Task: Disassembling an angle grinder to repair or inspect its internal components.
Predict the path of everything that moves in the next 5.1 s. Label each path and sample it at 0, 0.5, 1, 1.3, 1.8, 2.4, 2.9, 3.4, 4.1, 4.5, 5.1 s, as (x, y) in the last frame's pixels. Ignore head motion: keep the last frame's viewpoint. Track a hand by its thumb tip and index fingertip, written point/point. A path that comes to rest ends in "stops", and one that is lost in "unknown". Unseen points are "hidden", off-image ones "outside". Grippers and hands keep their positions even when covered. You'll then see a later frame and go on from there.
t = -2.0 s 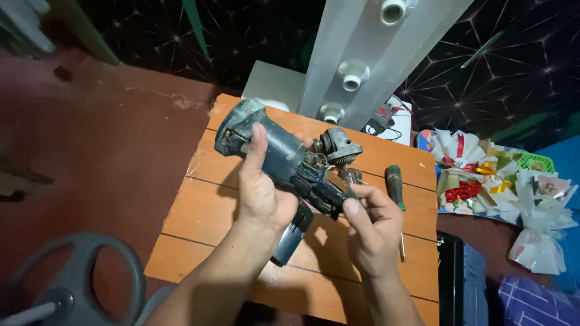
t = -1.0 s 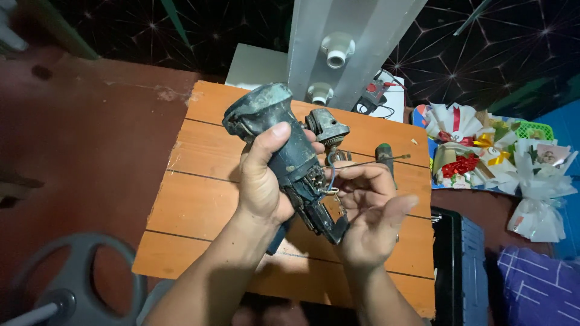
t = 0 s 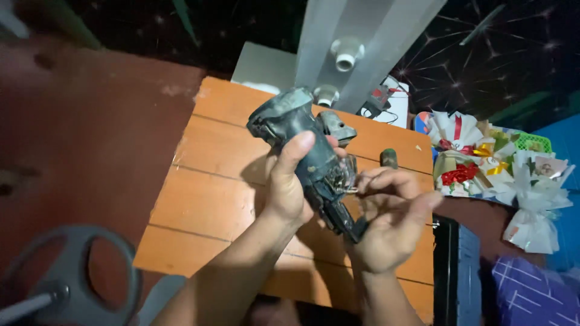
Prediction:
dark teal angle grinder motor housing with wires: (306, 158) (316, 156) (322, 154) (319, 146) (306, 156) (316, 156) (317, 158) (323, 157) (319, 154) (320, 153) (325, 154)
left hand: (305, 141)/(323, 135) (286, 149)/(334, 150) (308, 139)/(328, 128) (314, 139)/(321, 121) (280, 128)/(328, 125) (308, 139)/(330, 137) (314, 137)/(326, 134) (327, 149)/(323, 127) (319, 140)/(318, 117) (317, 137)/(318, 128) (325, 146)/(326, 116)
right hand: (431, 200)/(373, 186) (372, 210)/(379, 201) (432, 200)/(386, 187) (405, 183)/(390, 176) (416, 185)/(405, 176) (375, 198)/(389, 183) (351, 207)/(358, 164) (357, 206)/(360, 194) (359, 228)/(361, 228) (359, 226)/(362, 228) (362, 232)/(364, 230)

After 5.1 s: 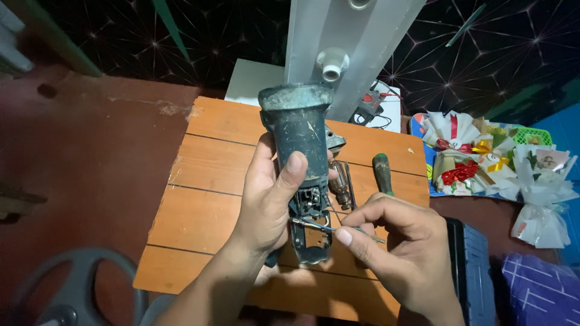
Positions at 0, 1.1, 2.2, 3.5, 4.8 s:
left hand: (298, 158)/(302, 129) (305, 202)/(320, 148) (301, 211)/(321, 147) (301, 199)/(333, 163) (318, 215)/(328, 150)
right hand: (345, 238)/(347, 236) (354, 225)/(351, 213) (370, 215)/(375, 213) (345, 217)/(348, 208) (380, 205)/(379, 192)

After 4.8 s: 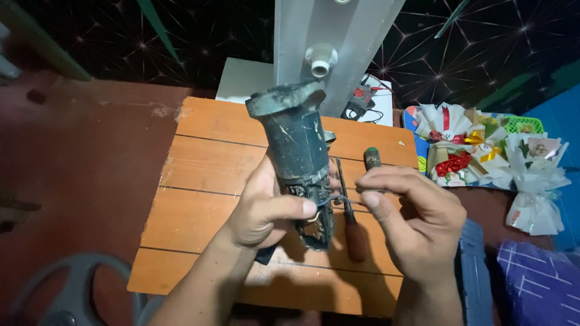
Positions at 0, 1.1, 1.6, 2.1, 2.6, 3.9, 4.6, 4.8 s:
dark teal angle grinder motor housing with wires: (299, 163) (308, 165) (328, 173) (334, 176) (342, 191) (331, 197) (334, 202) (333, 203)
left hand: (306, 208)/(315, 144) (302, 212)/(328, 155) (323, 208)/(349, 177) (318, 202)/(348, 177) (315, 198)/(354, 195) (323, 187)/(356, 197) (327, 189)/(358, 204) (328, 189)/(355, 201)
right hand: (368, 197)/(367, 184) (347, 237)/(334, 222) (351, 217)/(346, 211) (355, 216)/(351, 215) (360, 228)/(350, 216) (356, 224)/(348, 218) (362, 231)/(345, 224) (357, 228)/(344, 224)

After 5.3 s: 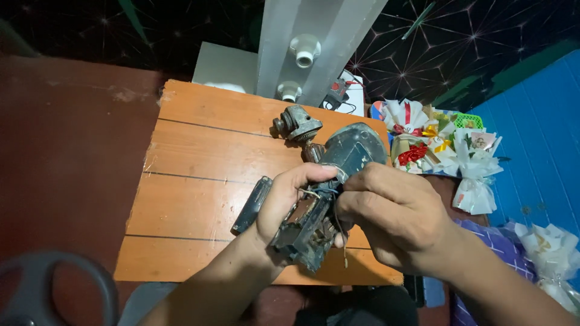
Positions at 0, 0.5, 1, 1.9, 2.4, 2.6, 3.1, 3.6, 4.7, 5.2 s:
dark teal angle grinder motor housing with wires: (330, 186) (332, 193) (334, 191) (331, 174) (321, 171) (312, 165) (300, 163) (294, 122) (324, 128) (332, 129)
left hand: (328, 172)/(354, 185) (330, 178)/(350, 195) (331, 172)/(352, 187) (324, 177)/(346, 164) (316, 180)/(334, 158) (311, 185)/(319, 143) (316, 203)/(287, 119) (280, 121)/(295, 112) (315, 136)/(323, 111) (321, 165)/(334, 110)
right hand: (350, 208)/(343, 210) (355, 223)/(342, 222) (362, 208)/(349, 202) (360, 209)/(362, 217) (357, 215)/(358, 218) (353, 213)/(352, 210) (346, 215)/(341, 210) (314, 154)/(311, 162) (337, 159)/(337, 155) (343, 159)/(336, 154)

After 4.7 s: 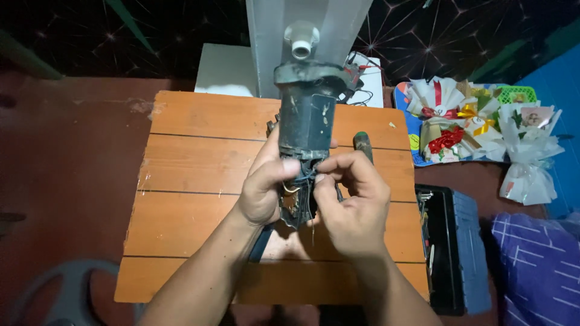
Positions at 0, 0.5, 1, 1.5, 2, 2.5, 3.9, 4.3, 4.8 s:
dark teal angle grinder motor housing with wires: (304, 140) (309, 143) (294, 135) (300, 144) (298, 144) (291, 143) (304, 148) (294, 132) (270, 125)
left hand: (290, 153)/(302, 120) (296, 187)/(313, 119) (285, 187)/(297, 115) (295, 193)/(303, 124) (293, 194)/(304, 122) (284, 188)/(302, 128) (284, 189)/(307, 116) (296, 170)/(277, 92) (301, 169)/(278, 108)
right hand: (324, 174)/(323, 170) (324, 178)/(314, 174) (299, 204)/(299, 196) (319, 193)/(316, 174) (319, 195)/(315, 176) (324, 197)/(331, 172) (326, 192)/(322, 179) (333, 192)/(327, 160) (343, 184)/(351, 177)

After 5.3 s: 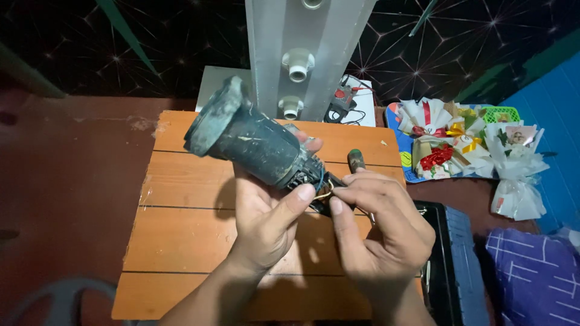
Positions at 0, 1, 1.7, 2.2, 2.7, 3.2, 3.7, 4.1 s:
dark teal angle grinder motor housing with wires: (269, 152) (267, 155) (262, 160) (262, 158) (250, 154) (246, 157) (268, 151) (258, 152)
left hand: (306, 195)/(272, 129) (309, 200)/(276, 139) (316, 213)/(277, 148) (311, 209)/(274, 148) (296, 208)/(250, 133) (288, 198)/(257, 139) (307, 203)/(269, 137) (312, 206)/(260, 132)
right hand: (335, 204)/(338, 195) (331, 208)/(337, 211) (329, 206)/(335, 212) (332, 210)/(342, 210) (311, 212)/(327, 193) (331, 207)/(337, 191) (329, 220)/(330, 199) (333, 214)/(339, 209)

